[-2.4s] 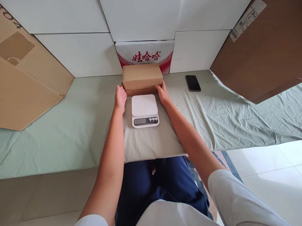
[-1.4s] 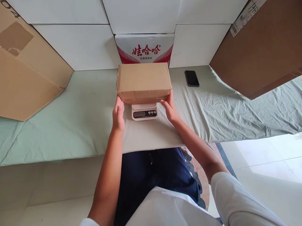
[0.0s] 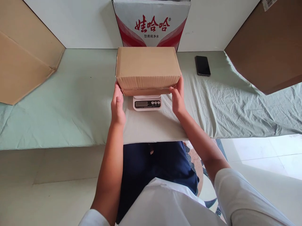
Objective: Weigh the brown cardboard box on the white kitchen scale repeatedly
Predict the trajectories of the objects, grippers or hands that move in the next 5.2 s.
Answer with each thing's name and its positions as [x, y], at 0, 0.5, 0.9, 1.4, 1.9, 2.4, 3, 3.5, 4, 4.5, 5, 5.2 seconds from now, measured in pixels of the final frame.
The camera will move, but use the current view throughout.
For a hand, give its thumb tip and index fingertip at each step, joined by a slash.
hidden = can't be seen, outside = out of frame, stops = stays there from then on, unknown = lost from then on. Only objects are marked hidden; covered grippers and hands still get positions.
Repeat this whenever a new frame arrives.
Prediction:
small brown cardboard box: [148, 70] [148, 69] [148, 69] [147, 34] [146, 55] [146, 55] [146, 54] [146, 55] [146, 54] [146, 55] [154, 60] [152, 68]
left hand: [118, 96]/[120, 79] [115, 94]/[118, 79] [119, 95]/[120, 80] [121, 55]/[119, 43] [93, 61]/[98, 58] [101, 59]/[108, 56] [113, 57]/[123, 56] [116, 59]/[122, 57] [117, 59]/[123, 57] [117, 56]/[125, 55] [119, 81]/[124, 66] [120, 95]/[123, 78]

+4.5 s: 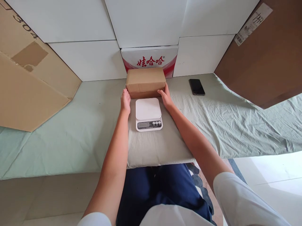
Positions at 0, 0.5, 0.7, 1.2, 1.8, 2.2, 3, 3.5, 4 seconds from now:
small brown cardboard box: [146, 83] [152, 89] [151, 95] stops
left hand: [122, 87]/[128, 85] [123, 110]/[127, 96] [123, 121]/[127, 105] [121, 124]/[124, 108] [111, 122]/[122, 106] [120, 121]/[129, 106] unknown
right hand: [158, 90]/[161, 80] [166, 104]/[174, 88] [167, 112]/[174, 96] [165, 112]/[171, 97] [180, 105]/[183, 94] [168, 110]/[171, 97] [178, 105]/[183, 95] [180, 104]/[184, 95] [170, 109]/[171, 96]

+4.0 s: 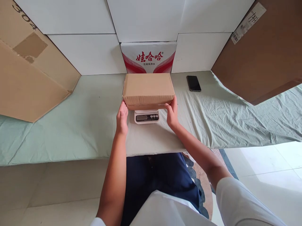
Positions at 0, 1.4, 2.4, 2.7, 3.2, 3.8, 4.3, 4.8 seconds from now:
small brown cardboard box: [148, 91] [145, 78] [145, 78] [145, 78] [145, 78] [144, 77] [148, 91] [147, 92]
left hand: [119, 111]/[125, 98] [112, 82]/[118, 80] [106, 83]/[113, 80] [112, 83]/[117, 82] [125, 83]/[130, 80] [119, 94]/[124, 84] [122, 113]/[125, 99] [121, 113]/[124, 99]

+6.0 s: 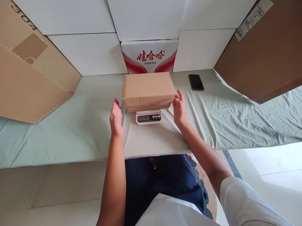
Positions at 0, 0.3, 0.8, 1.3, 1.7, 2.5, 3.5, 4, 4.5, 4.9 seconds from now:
small brown cardboard box: [149, 91] [149, 91] [149, 91] [148, 91] [150, 91] [148, 78] [148, 78] [145, 75] [149, 91] [149, 92]
left hand: [111, 113]/[116, 98] [111, 114]/[116, 99] [116, 113]/[121, 98] [119, 114]/[125, 99] [121, 113]/[127, 100] [128, 85]/[133, 83] [124, 83]/[130, 81] [122, 85]/[126, 80] [122, 112]/[126, 99] [121, 111]/[125, 98]
right hand: [175, 99]/[177, 90] [175, 99]/[176, 90] [174, 99]/[175, 90] [170, 101]/[170, 90] [169, 102]/[169, 90] [161, 83]/[164, 74] [161, 84]/[163, 77] [159, 83]/[161, 75] [165, 105]/[167, 93] [167, 104]/[170, 91]

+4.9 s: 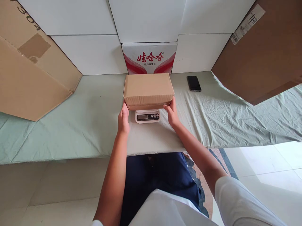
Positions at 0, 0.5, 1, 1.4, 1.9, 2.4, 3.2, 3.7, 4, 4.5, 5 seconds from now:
small brown cardboard box: [149, 92] [149, 92] [149, 92] [149, 92] [146, 76] stops
left hand: [122, 109]/[125, 98] [113, 108]/[118, 97] [115, 109]/[119, 98] [122, 109]/[126, 98] unknown
right hand: [165, 104]/[168, 92] [187, 96]/[190, 88] [182, 97]/[183, 89] [168, 101]/[168, 91] [161, 79]/[162, 72] [162, 82]/[164, 74] [168, 82]/[171, 76] [165, 83]/[168, 77] [165, 82]/[167, 77] [161, 84]/[160, 77] [159, 84]/[159, 77]

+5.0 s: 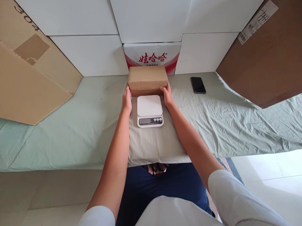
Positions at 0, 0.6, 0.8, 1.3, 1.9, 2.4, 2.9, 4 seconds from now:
small brown cardboard box: [148, 80] [146, 77] [147, 76] [152, 92] stops
left hand: [127, 87]/[131, 82] [122, 84]/[126, 82] [117, 91]/[125, 83] [120, 117]/[127, 102] [120, 116]/[126, 103] [120, 117]/[126, 103] [123, 117]/[127, 104] [120, 116]/[125, 102]
right hand: [161, 86]/[161, 79] [159, 84]/[162, 74] [162, 87]/[166, 74] [168, 106]/[172, 92] [167, 106]/[172, 92] [168, 104]/[172, 92] [169, 104]/[170, 94] [178, 100]/[178, 93]

